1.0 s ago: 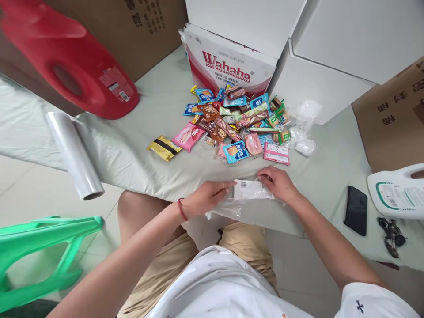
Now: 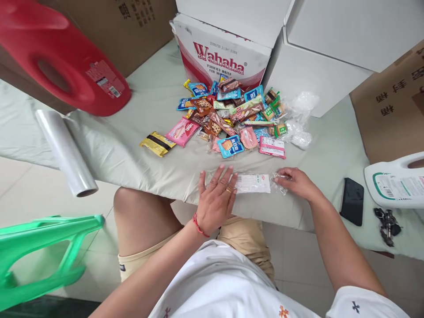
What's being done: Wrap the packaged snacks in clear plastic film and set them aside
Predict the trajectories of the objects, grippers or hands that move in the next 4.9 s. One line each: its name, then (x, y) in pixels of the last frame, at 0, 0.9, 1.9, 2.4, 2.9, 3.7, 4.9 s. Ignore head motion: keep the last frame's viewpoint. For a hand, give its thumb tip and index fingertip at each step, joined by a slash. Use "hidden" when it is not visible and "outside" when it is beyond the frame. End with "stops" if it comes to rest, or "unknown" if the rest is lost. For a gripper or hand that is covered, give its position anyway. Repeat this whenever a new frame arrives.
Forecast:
white snack packet: (252, 184) (244, 183) (246, 184) (244, 182) (243, 183) (247, 187) (245, 187)
left hand: (236, 191)/(242, 175) (237, 193)/(248, 185) (243, 179)/(246, 181) (243, 189)/(248, 167) (240, 186)/(240, 167) (250, 193)/(247, 177) (231, 184)/(238, 170)
right hand: (276, 177)/(277, 177) (245, 183)/(244, 177) (248, 197)/(247, 175) (256, 194)/(257, 171) (249, 187)/(243, 174) (256, 196)/(247, 183) (256, 183)/(245, 179)

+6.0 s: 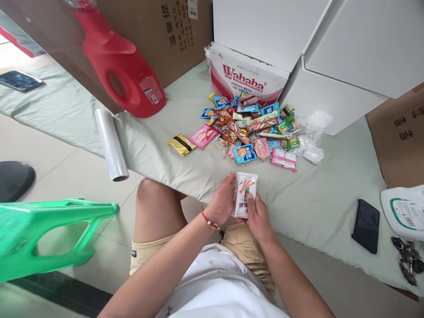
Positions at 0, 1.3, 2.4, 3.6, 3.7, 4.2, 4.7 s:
white snack packet: (245, 195) (241, 186) (357, 139) stops
clear plastic film sheet: (245, 195) (241, 186) (357, 139) stops
clear plastic film sheet: (313, 155) (313, 155) (313, 155) (256, 192) (256, 189) (252, 188) (256, 195)
left hand: (240, 177)/(247, 181) (240, 187)/(238, 192) (213, 182)/(206, 188) (248, 186)/(240, 191) (243, 184)/(235, 189) (240, 183)/(235, 182) (242, 190)/(238, 190)
right hand: (246, 194)/(241, 199) (242, 187)/(242, 193) (338, 160)/(336, 161) (272, 189)/(275, 195) (275, 189)/(275, 194) (262, 194)/(261, 196) (275, 191)/(276, 197)

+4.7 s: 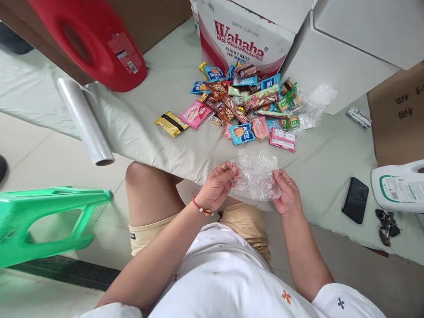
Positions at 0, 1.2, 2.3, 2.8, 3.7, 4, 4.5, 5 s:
clear plastic film sheet: (255, 176) (256, 179) (249, 172) (255, 170) (256, 174) (267, 181) (269, 179) (262, 180)
left hand: (241, 170)/(236, 171) (228, 161)/(228, 166) (227, 152)/(229, 160) (231, 186)/(244, 183) (241, 173)/(244, 188) (231, 176)/(228, 184) (261, 195)/(254, 202) (228, 168)/(222, 166)
right hand: (274, 171)/(275, 177) (282, 161)/(277, 157) (249, 139)/(241, 134) (262, 148)/(261, 148) (275, 169)/(272, 174) (294, 156)/(292, 162) (302, 166)/(300, 171) (311, 205)/(308, 206)

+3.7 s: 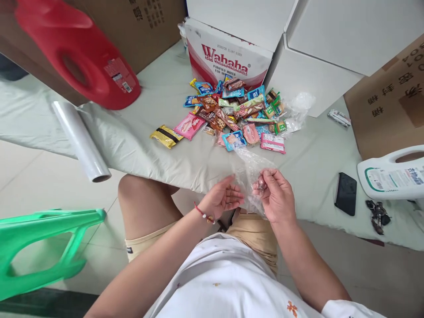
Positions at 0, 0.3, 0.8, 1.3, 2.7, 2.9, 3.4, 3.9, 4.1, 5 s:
clear plastic film sheet: (250, 177) (263, 183) (264, 179) (258, 181) (249, 179) (249, 179) (246, 180) (242, 185) (242, 186) (239, 183)
pink snack packet with white label: (272, 142) (272, 142) (272, 142) (272, 142) (272, 142) (273, 141) (287, 146) (233, 169) stops
left hand: (236, 176)/(240, 191) (227, 180)/(224, 188) (257, 196)/(251, 204) (224, 173)/(217, 172) (228, 173)/(226, 156) (228, 173)/(225, 154) (226, 170)/(226, 154) (220, 165)/(224, 153) stops
right hand: (265, 169)/(264, 174) (283, 156)/(283, 162) (291, 164)/(290, 170) (305, 201)/(303, 203) (278, 163)/(277, 156) (282, 150)/(278, 143) (282, 154)/(290, 141) (237, 182)/(234, 163) (238, 158)/(232, 143) (208, 125)/(202, 124)

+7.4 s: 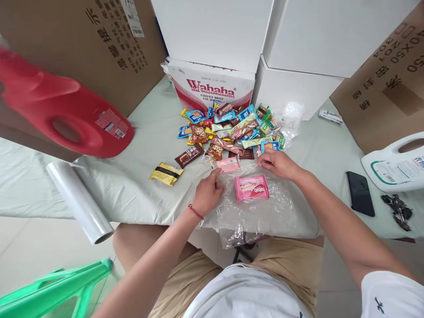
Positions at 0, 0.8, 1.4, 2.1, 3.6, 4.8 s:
clear plastic film sheet: (255, 201) (265, 196) (255, 202) (261, 210) (259, 208) (252, 206)
left hand: (222, 187)/(223, 172) (258, 181)/(258, 159) (215, 211)/(220, 216) (246, 181)/(242, 158) (252, 193)/(258, 173) (208, 190)/(210, 194)
right hand: (260, 164)/(258, 165) (267, 175)/(264, 175) (267, 172)/(265, 174) (262, 191)/(256, 190) (255, 184)/(251, 185) (257, 193)/(247, 192)

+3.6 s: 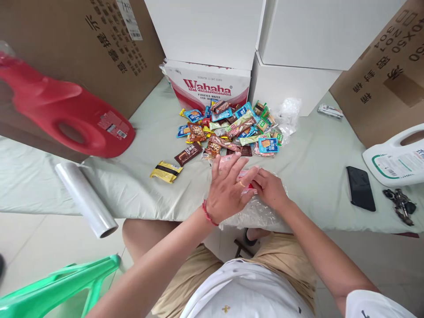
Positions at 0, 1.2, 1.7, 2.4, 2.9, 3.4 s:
left hand: (247, 188)/(252, 169) (206, 187)/(208, 191) (220, 190)/(221, 193) (240, 183)/(235, 168) (238, 195)/(242, 193) (244, 204)/(245, 198)
right hand: (252, 180)/(247, 181) (254, 189)/(243, 188) (256, 190)/(242, 190) (249, 196)/(238, 193) (251, 201)/(244, 195) (251, 208)/(245, 195)

